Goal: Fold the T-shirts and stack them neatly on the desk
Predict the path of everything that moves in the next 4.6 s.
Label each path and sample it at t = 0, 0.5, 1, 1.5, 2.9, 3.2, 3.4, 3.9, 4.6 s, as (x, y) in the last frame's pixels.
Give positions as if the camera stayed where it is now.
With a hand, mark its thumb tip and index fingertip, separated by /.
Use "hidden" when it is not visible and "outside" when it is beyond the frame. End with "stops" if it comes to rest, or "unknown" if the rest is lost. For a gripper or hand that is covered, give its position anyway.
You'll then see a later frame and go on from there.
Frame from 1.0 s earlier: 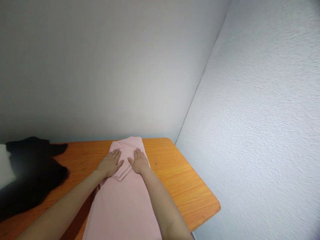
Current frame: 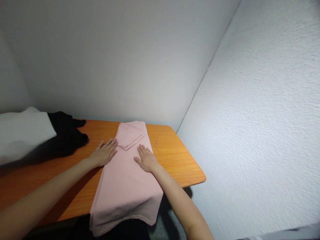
pink T-shirt: (128, 175) (128, 175) (128, 175) (128, 175) (118, 207) (118, 175) (121, 166) (120, 168) (120, 168)
left hand: (116, 151)/(117, 143) (113, 196)/(126, 182) (77, 220)/(102, 202) (86, 204)/(110, 200) unknown
right hand: (134, 158)/(138, 147) (147, 187)/(145, 172) (165, 204)/(154, 189) (156, 195)/(148, 189) outside (158, 140)/(155, 142) (146, 134)/(147, 136) (146, 165)/(149, 157) (123, 174)/(132, 158)

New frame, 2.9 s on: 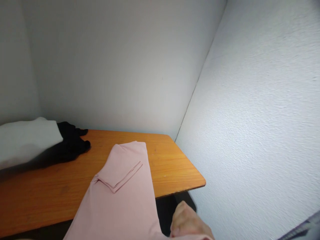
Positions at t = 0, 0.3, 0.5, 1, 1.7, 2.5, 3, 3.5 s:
pink T-shirt: (122, 200) (123, 169) (124, 166) (124, 163) (124, 163) (121, 184) (144, 176) (175, 165)
right hand: outside/(172, 234) (157, 138)/(154, 143) (146, 138)/(147, 140) (146, 168)/(149, 161) (125, 176)/(133, 162) (159, 199)/(161, 211) unknown

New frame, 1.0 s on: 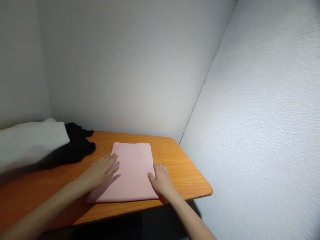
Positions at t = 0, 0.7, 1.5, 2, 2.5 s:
pink T-shirt: (129, 172) (129, 172) (125, 190) (150, 183) (183, 173)
left hand: (118, 167)/(118, 158) (128, 178)/(127, 165) (118, 154)/(115, 150) unknown
right hand: (151, 173)/(153, 166) (129, 181)/(137, 166) (164, 208)/(165, 221) unknown

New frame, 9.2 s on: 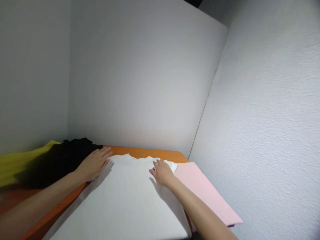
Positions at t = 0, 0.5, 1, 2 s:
left hand: (109, 159)/(111, 153) (99, 175)/(101, 167) (89, 179)/(94, 169) (109, 175)/(108, 165)

